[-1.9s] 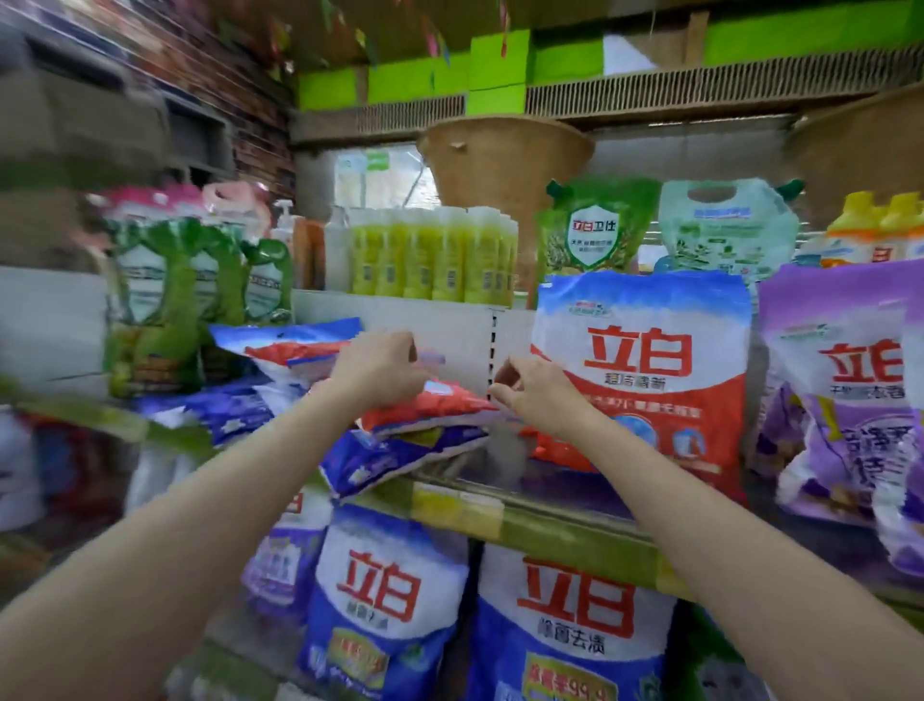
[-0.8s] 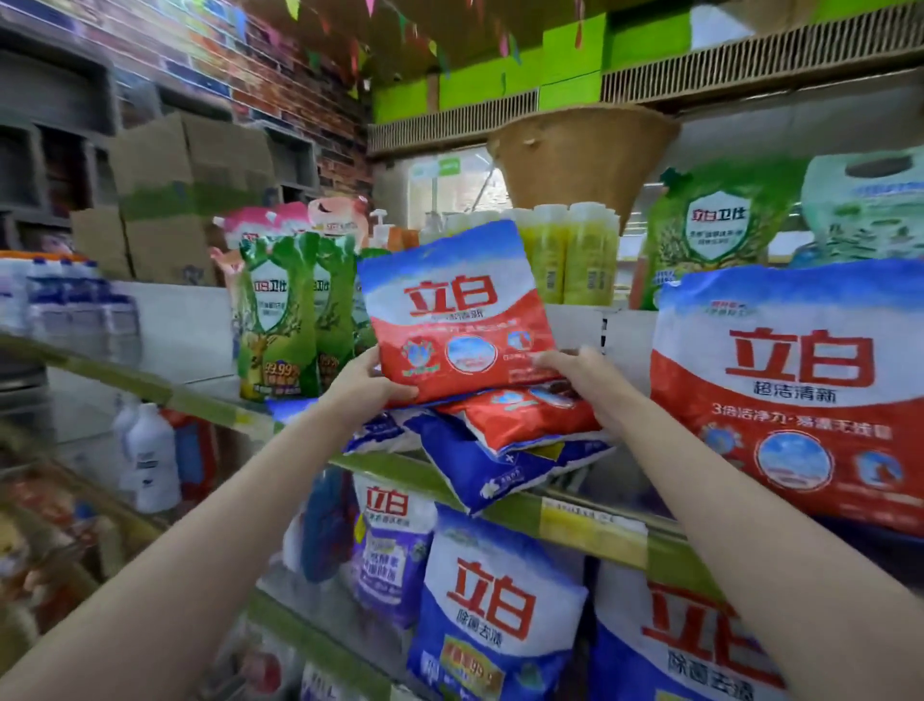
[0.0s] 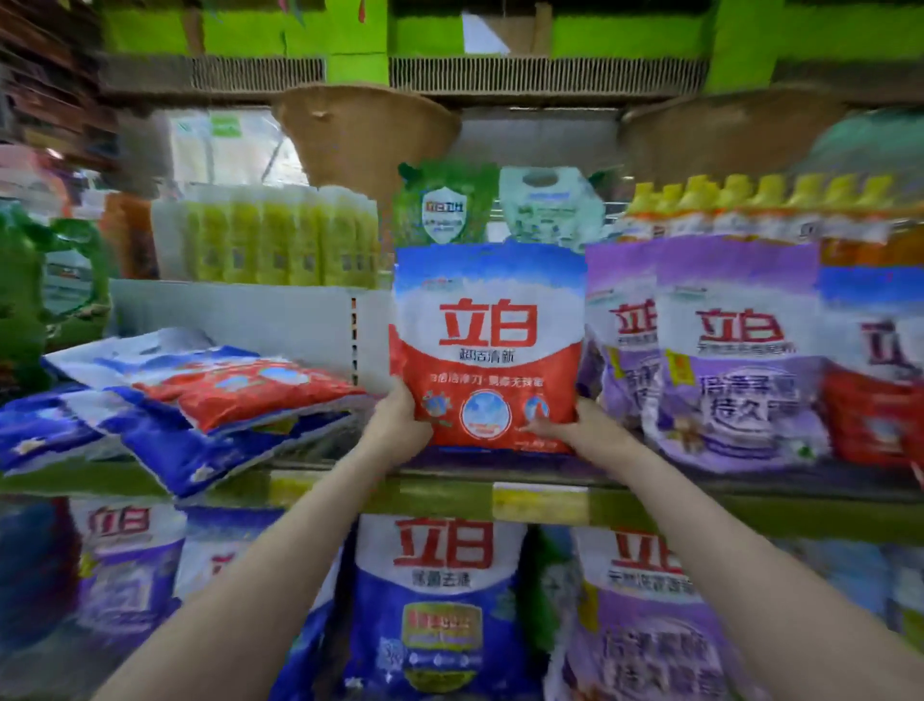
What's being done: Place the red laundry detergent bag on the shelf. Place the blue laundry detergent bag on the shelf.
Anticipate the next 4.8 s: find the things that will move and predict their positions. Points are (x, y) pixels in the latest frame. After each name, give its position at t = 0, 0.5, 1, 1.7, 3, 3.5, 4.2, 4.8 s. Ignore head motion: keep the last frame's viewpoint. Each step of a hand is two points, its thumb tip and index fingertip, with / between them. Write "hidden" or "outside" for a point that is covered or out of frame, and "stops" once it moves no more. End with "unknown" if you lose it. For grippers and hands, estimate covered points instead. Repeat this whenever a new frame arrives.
red and blue detergent bag: (488, 347) (475, 351) (477, 353) (423, 341) stops
red and blue detergent bag with folded top: (238, 387) (238, 387) (238, 387) (265, 387) (547, 366) (541, 368) (531, 373) (531, 373)
blue and white detergent bag: hidden hidden hidden hidden (180, 390) (180, 390) (180, 390) (157, 362)
left hand: (420, 425)/(408, 375) (429, 406)/(397, 388) (407, 436)/(388, 387) (217, 412)/(184, 421) (461, 420)/(451, 409) (467, 430)/(451, 410) (154, 405)/(125, 401) (150, 327)/(152, 336)
right hand: (512, 420)/(525, 404) (515, 431)/(531, 407) (524, 421)/(533, 399) (303, 373)/(354, 389) (595, 433)/(610, 401) (597, 429)/(631, 397) (274, 418)/(290, 396) (233, 372)/(240, 357)

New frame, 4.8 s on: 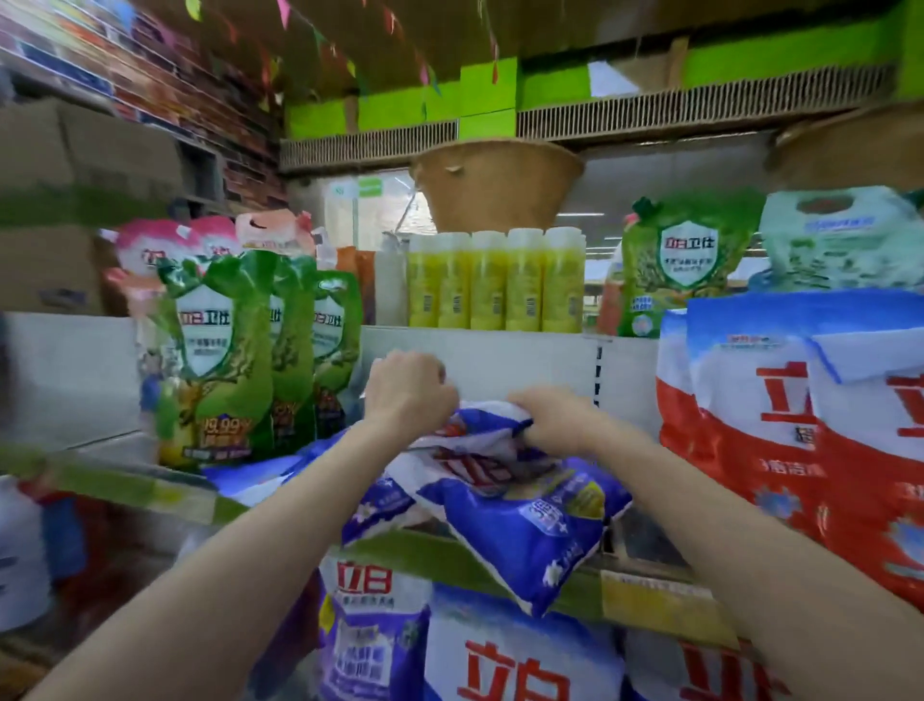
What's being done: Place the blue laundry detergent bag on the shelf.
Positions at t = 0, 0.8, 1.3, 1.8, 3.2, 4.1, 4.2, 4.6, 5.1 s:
blue and white detergent bag: (469, 423) (549, 327) (549, 374) (552, 365) hidden hidden hidden hidden hidden
blue and white detergent bag: (368, 499) (368, 499) (368, 499) (406, 425) (537, 347) (539, 379) (539, 379) (543, 379) (548, 380)
left hand: (437, 380)/(433, 388) (507, 398)/(502, 366) (490, 427)/(487, 413) (398, 413)/(390, 429) (496, 402)/(479, 390) (477, 419)/(475, 418) (477, 420)/(477, 415) (473, 418)/(484, 405) (442, 433)/(440, 430)
right hand: (509, 433)/(507, 414) (581, 371)/(586, 366) (599, 436)/(607, 424) (432, 416)/(432, 409) (576, 399)/(585, 376) (594, 414)/(610, 438) (604, 413)/(615, 442) (595, 421)/(608, 431) (524, 468)/(541, 466)

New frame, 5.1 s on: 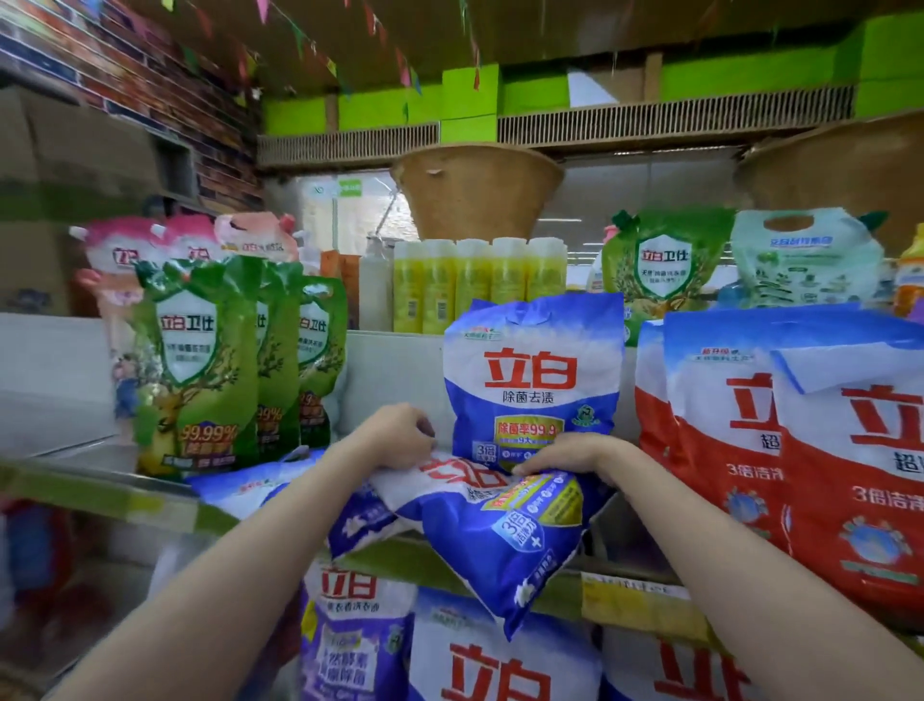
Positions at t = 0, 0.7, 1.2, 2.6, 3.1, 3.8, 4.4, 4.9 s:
blue and white detergent bag: (498, 520) (543, 337) (552, 389) (525, 409) (525, 409) hidden hidden hidden
blue and white detergent bag: (267, 487) (267, 487) (267, 487) (345, 485) (368, 432) (539, 369) (518, 403) (518, 410)
left hand: (431, 440)/(428, 436) (483, 393)/(445, 379) (494, 452)/(473, 400) (338, 508)/(332, 502) (342, 438)/(336, 441) (444, 412)/(455, 404) (471, 494)/(459, 441) (466, 465)/(440, 442)
right hand: (511, 474)/(527, 471) (595, 332)/(594, 330) (574, 406)/(582, 387) (433, 448)/(451, 484) (414, 466)/(416, 473) (593, 390)/(610, 346) (553, 492)/(578, 424) (550, 489)/(578, 441)

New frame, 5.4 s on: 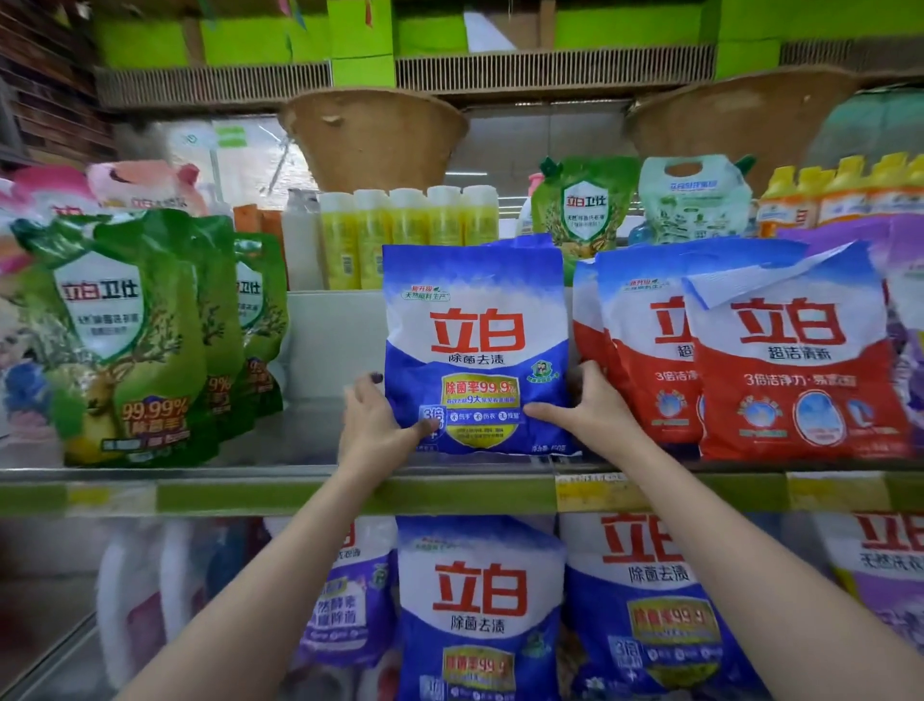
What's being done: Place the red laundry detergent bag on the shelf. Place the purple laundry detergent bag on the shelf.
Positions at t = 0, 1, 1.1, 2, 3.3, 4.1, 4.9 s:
red and blue detergent bag with folded top: (794, 354) (747, 354) (708, 351) (679, 360) stops
blue and white detergent bag: (476, 350) (454, 352) stops
purple detergent bag: hidden outside outside outside (912, 344) (888, 333) (907, 337)
left hand: (436, 416)/(387, 380) (693, 416)/(659, 394) (654, 415)/(633, 391) (880, 421)/(857, 405) (847, 269)/(847, 271) (844, 243)/(844, 251) (889, 341)/(855, 345)
right hand: (523, 405)/(558, 379) (799, 439)/(789, 398) (766, 433)/(764, 382) outside outside outside outside

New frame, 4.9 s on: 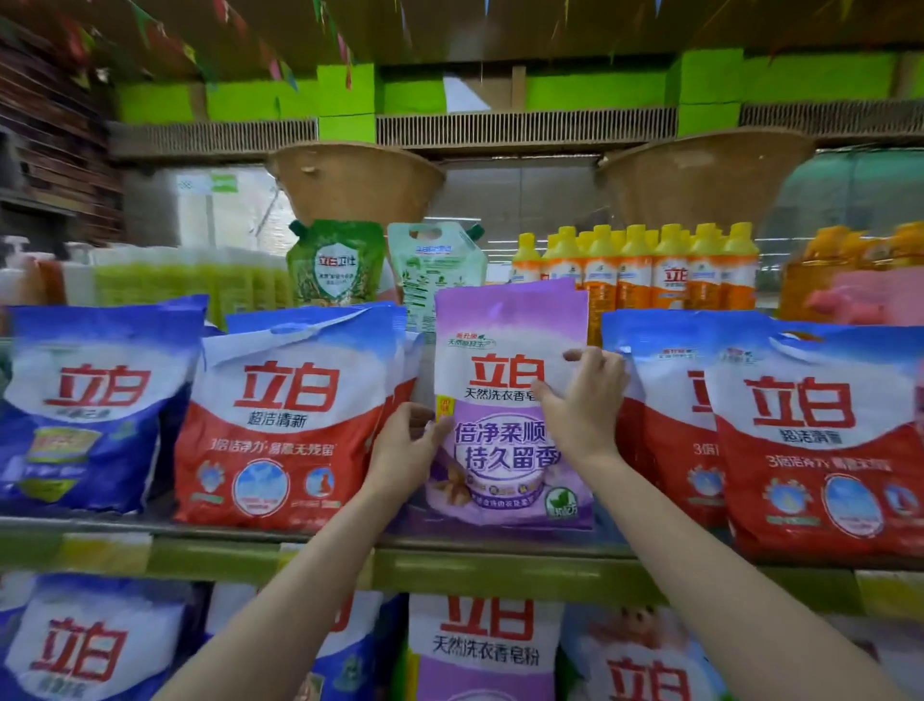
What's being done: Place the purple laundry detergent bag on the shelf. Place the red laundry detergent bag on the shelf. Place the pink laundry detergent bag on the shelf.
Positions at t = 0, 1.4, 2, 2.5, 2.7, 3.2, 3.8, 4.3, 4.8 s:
purple detergent bag: (508, 409) (504, 401) (476, 405) stops
red and blue detergent bag: (816, 441) (816, 441) (788, 434) (715, 424) (719, 426) (747, 431) stops
left hand: (449, 414)/(437, 416) (430, 459)/(419, 429) (721, 476)/(679, 473) (717, 511)/(672, 466) (707, 506)/(668, 464) outside/(877, 485) outside outside outside
right hand: (538, 376)/(570, 358) (549, 453)/(553, 442) (881, 471)/outside (821, 550)/(795, 472) (819, 551)/(795, 475) outside outside outside outside

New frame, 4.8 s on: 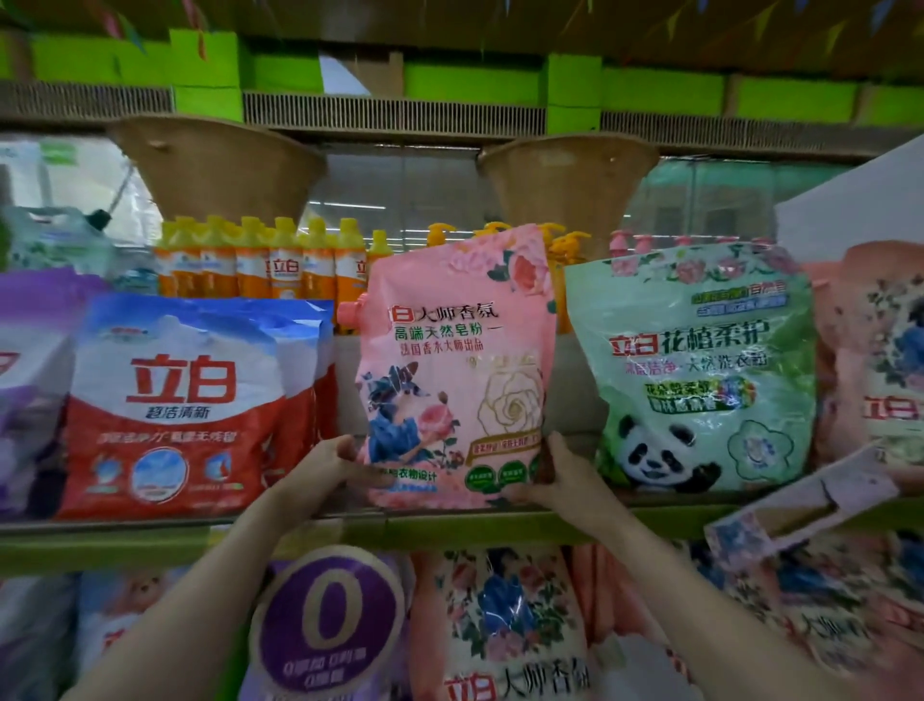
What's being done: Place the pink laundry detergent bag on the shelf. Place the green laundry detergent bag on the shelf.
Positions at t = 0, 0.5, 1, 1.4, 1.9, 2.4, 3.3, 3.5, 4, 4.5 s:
green panda detergent bag: (693, 370) (693, 370) (693, 370) (693, 370) (693, 370) (669, 368) (716, 368) (719, 372) (707, 372) (707, 372)
peach-pink floral detergent bag: (881, 361) (881, 361) (881, 361) (881, 361) (881, 361) (881, 361) (881, 361) (881, 361) outside outside
left hand: (403, 487)/(387, 467) (376, 351)/(398, 368) (384, 310)/(363, 313) (403, 493)/(371, 454) (586, 476)/(566, 439) (637, 475)/(629, 455) (699, 462)/(667, 456) (690, 447)/(662, 416) outside outside/(854, 381)
right hand: (495, 487)/(520, 438) (488, 487)/(511, 432) (485, 488)/(502, 430) (486, 488)/(499, 435) (654, 454)/(659, 459) (779, 435)/(798, 432) (829, 419)/(827, 405) (835, 426)/(834, 417) outside outside

